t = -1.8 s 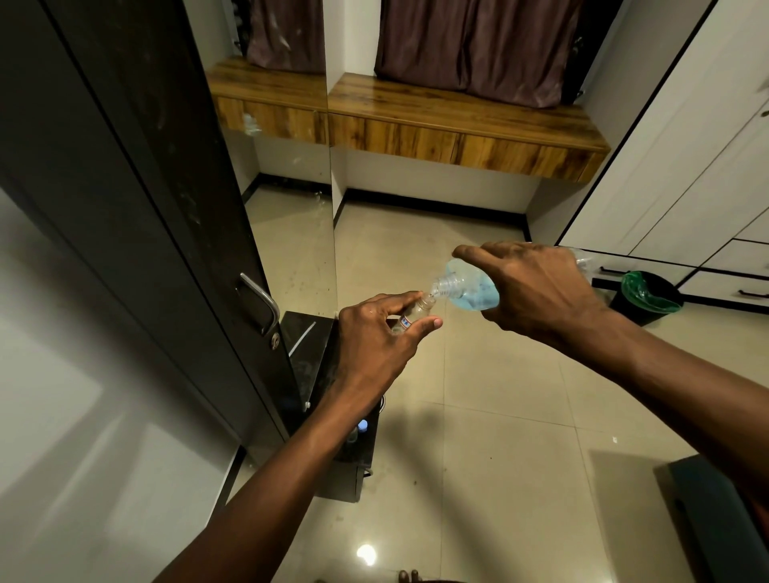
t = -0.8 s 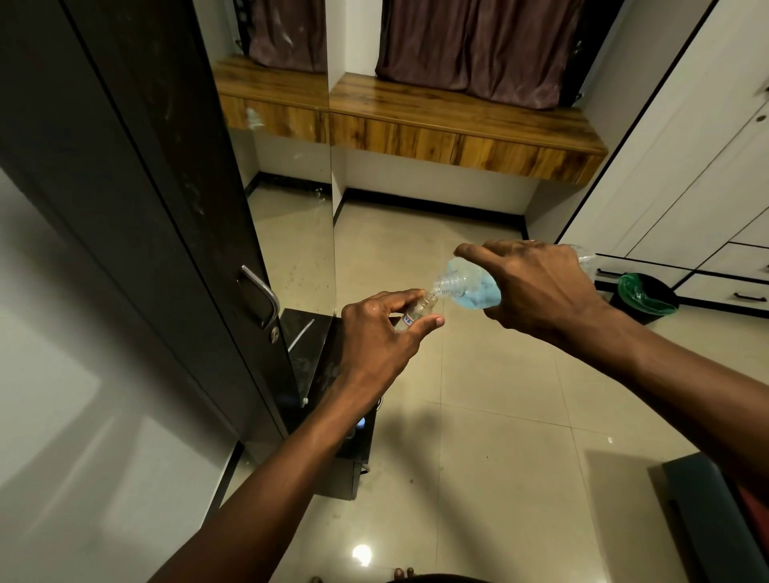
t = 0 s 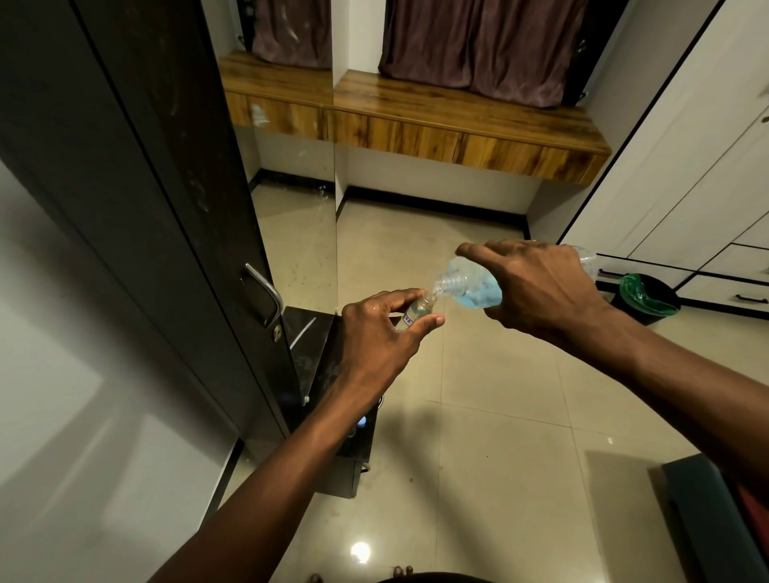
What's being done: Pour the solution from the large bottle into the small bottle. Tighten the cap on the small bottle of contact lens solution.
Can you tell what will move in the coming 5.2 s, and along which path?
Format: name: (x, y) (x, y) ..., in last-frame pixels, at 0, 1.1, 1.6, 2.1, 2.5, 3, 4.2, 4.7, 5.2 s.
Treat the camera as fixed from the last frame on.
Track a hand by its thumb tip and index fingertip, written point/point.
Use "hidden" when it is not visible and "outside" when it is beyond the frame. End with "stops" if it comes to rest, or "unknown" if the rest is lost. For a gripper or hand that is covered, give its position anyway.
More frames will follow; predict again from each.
large clear labeled solution bottle: (493, 281) (412, 329) (405, 340) (396, 350) (356, 345) (333, 354) stops
small clear bottle: (416, 311) (326, 407) (332, 426) (335, 423) (335, 423) (334, 423) (334, 423) (333, 425) (339, 387)
small blue cap: hidden hidden (330, 402) (330, 402) (330, 402) (330, 402) (330, 402) (335, 388) (342, 367)
left hand: (440, 315)/(421, 289) (335, 410)/(326, 399) (339, 434)/(335, 423) (342, 438)/(333, 411) (335, 395)/(317, 376) (326, 426)/(314, 389) (337, 438)/(327, 408) (337, 434)/(334, 418) (346, 390)/(344, 391)
right hand: (486, 303)/(464, 244) (387, 336)/(411, 287) (383, 349)/(407, 307) (378, 361)/(395, 320) (352, 360)/(353, 323) (342, 367)/(322, 341) (343, 406)/(330, 406) (336, 404)/(340, 405) (351, 370)/(338, 367)

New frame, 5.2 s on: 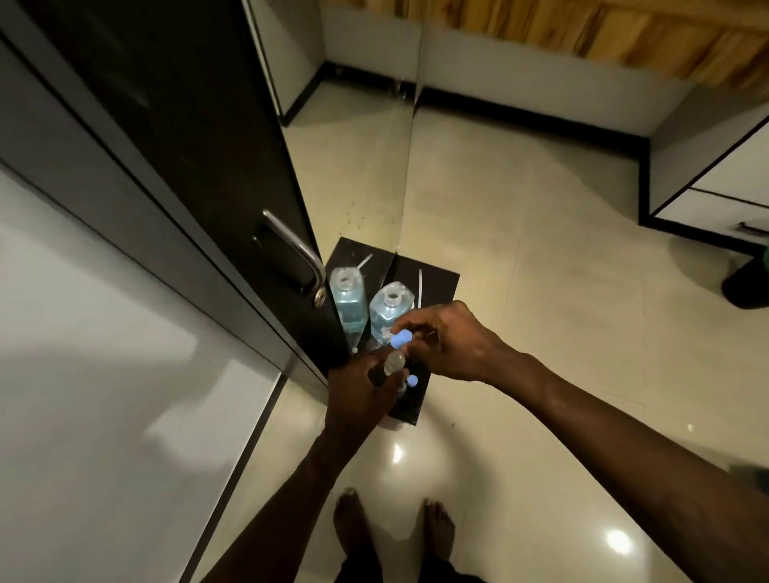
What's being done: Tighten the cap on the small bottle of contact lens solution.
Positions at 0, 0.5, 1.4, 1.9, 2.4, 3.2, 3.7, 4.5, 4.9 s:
small clear bottle: (394, 362) (421, 342) (442, 338) (438, 339) (427, 340) (371, 380) stops
small blue cap: (401, 339) (431, 329) (453, 321) (447, 324) (441, 327) (374, 371) stops
left hand: (402, 364)/(400, 366) (434, 348)/(423, 339) (461, 343)/(450, 336) (454, 345)/(443, 334) (450, 342)/(433, 335) (382, 380)/(378, 380) (379, 379)/(381, 379) (411, 407)/(396, 393) (408, 391)/(401, 387)
right hand: (411, 343)/(396, 338) (451, 338)/(413, 333) (453, 329)/(434, 299) (423, 323)/(445, 308) (440, 342)/(453, 342) (429, 354)/(420, 340) (444, 384)/(424, 374) (420, 392)/(410, 381) (426, 392)/(416, 388)

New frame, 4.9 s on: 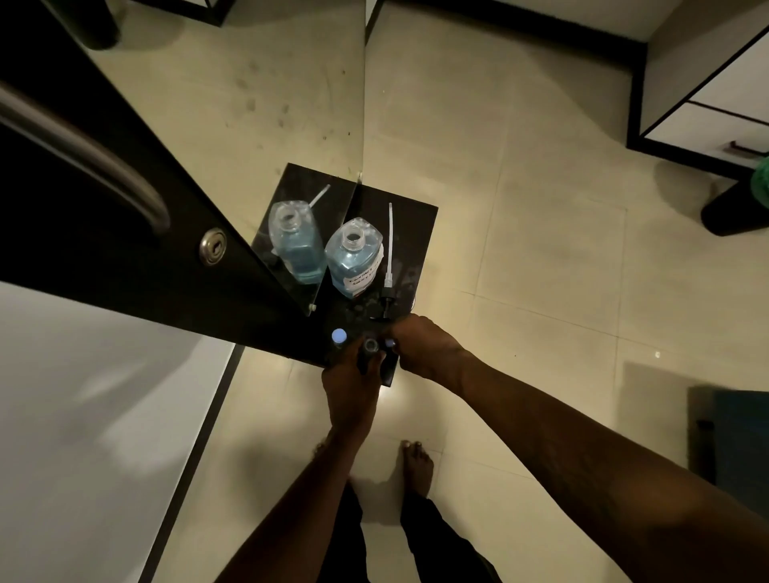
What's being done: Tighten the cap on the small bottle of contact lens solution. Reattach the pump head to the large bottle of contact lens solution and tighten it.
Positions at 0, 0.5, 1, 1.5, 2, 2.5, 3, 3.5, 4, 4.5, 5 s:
small clear bottle: (370, 350) (386, 351) (412, 324) (446, 318) (442, 316) (428, 334) (401, 354) (359, 390) (355, 363) (352, 347) hidden
small blue cap: (389, 344) (398, 339) (438, 295) (443, 291) (448, 287) (455, 282) (424, 299) (388, 333) (367, 343) (357, 339) hidden
left hand: (380, 352)/(373, 349) (404, 349)/(398, 351) (436, 320)/(426, 322) (464, 309)/(451, 304) (461, 302)/(451, 290) (451, 308)/(437, 311) (431, 317)/(424, 303) (397, 362)/(382, 309) (335, 346)/(330, 363) (334, 347)/(318, 314) (359, 305)/(320, 257)
right hand: (402, 352)/(390, 347) (427, 344)/(394, 341) (432, 293)/(468, 307) (442, 274)/(504, 282) (429, 266)/(466, 246) (464, 305)/(428, 267) (429, 321)/(439, 301) (411, 343)/(392, 326) (387, 351)/(377, 338) (368, 344)/(360, 336) (374, 326)/(368, 316)

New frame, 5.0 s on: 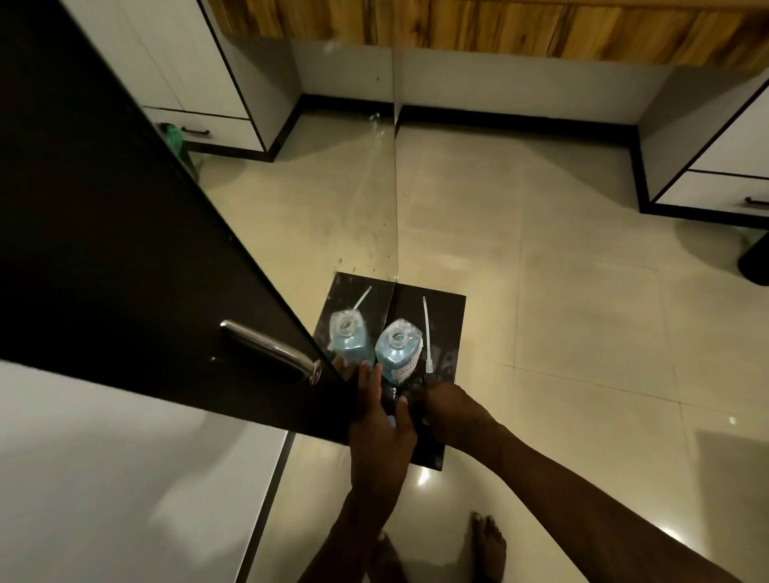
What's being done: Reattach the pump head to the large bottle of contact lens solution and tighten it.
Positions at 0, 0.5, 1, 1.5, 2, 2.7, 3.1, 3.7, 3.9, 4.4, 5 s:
large clear labeled solution bottle: (399, 349) (407, 338) (411, 340) (430, 345) (517, 345) (586, 368) (613, 385) (600, 364) (605, 362) (569, 347) (533, 333)
black pump head with white tube: (429, 363) (442, 334) (465, 329) (603, 332) outside hidden hidden hidden hidden hidden outside
left hand: (408, 396)/(374, 357) (425, 357)/(379, 323) (426, 358)/(390, 335) (437, 358)/(418, 339) (523, 342)/(492, 275) (579, 351)/(552, 277) (598, 345)/(559, 271) (616, 352)/(522, 128) (599, 339)/(525, 123) (577, 332)/(497, 133) (540, 320)/(479, 127)
right hand: (420, 411)/(414, 402) (426, 378)/(424, 370) (446, 378)/(435, 370) (524, 352)/(482, 340) (675, 69)/(666, 13) (658, 145)/(621, 98) (621, 248)/(571, 213) (598, 266)/(643, 44) (562, 233)/(645, 55) (551, 251)/(574, 60) (514, 241)/(549, 105)

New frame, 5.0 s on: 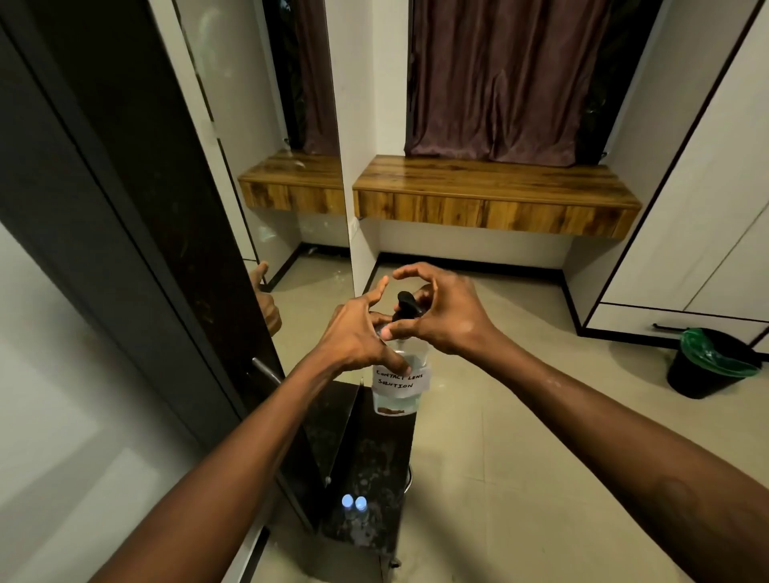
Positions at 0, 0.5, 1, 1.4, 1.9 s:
large clear labeled solution bottle: (399, 376) (388, 395) (369, 450) (363, 463) (361, 466)
black pump head with white tube: (406, 309) (389, 353) (365, 419) (360, 439) (358, 443)
left hand: (408, 373)/(381, 282) (394, 396)/(373, 314) (374, 449)/(347, 379) (368, 458)/(341, 399) (356, 462)/(339, 408)
right hand: (383, 330)/(395, 277) (387, 373)/(374, 345) (370, 432)/(354, 413) (354, 446)/(350, 433) (353, 455)/(348, 435)

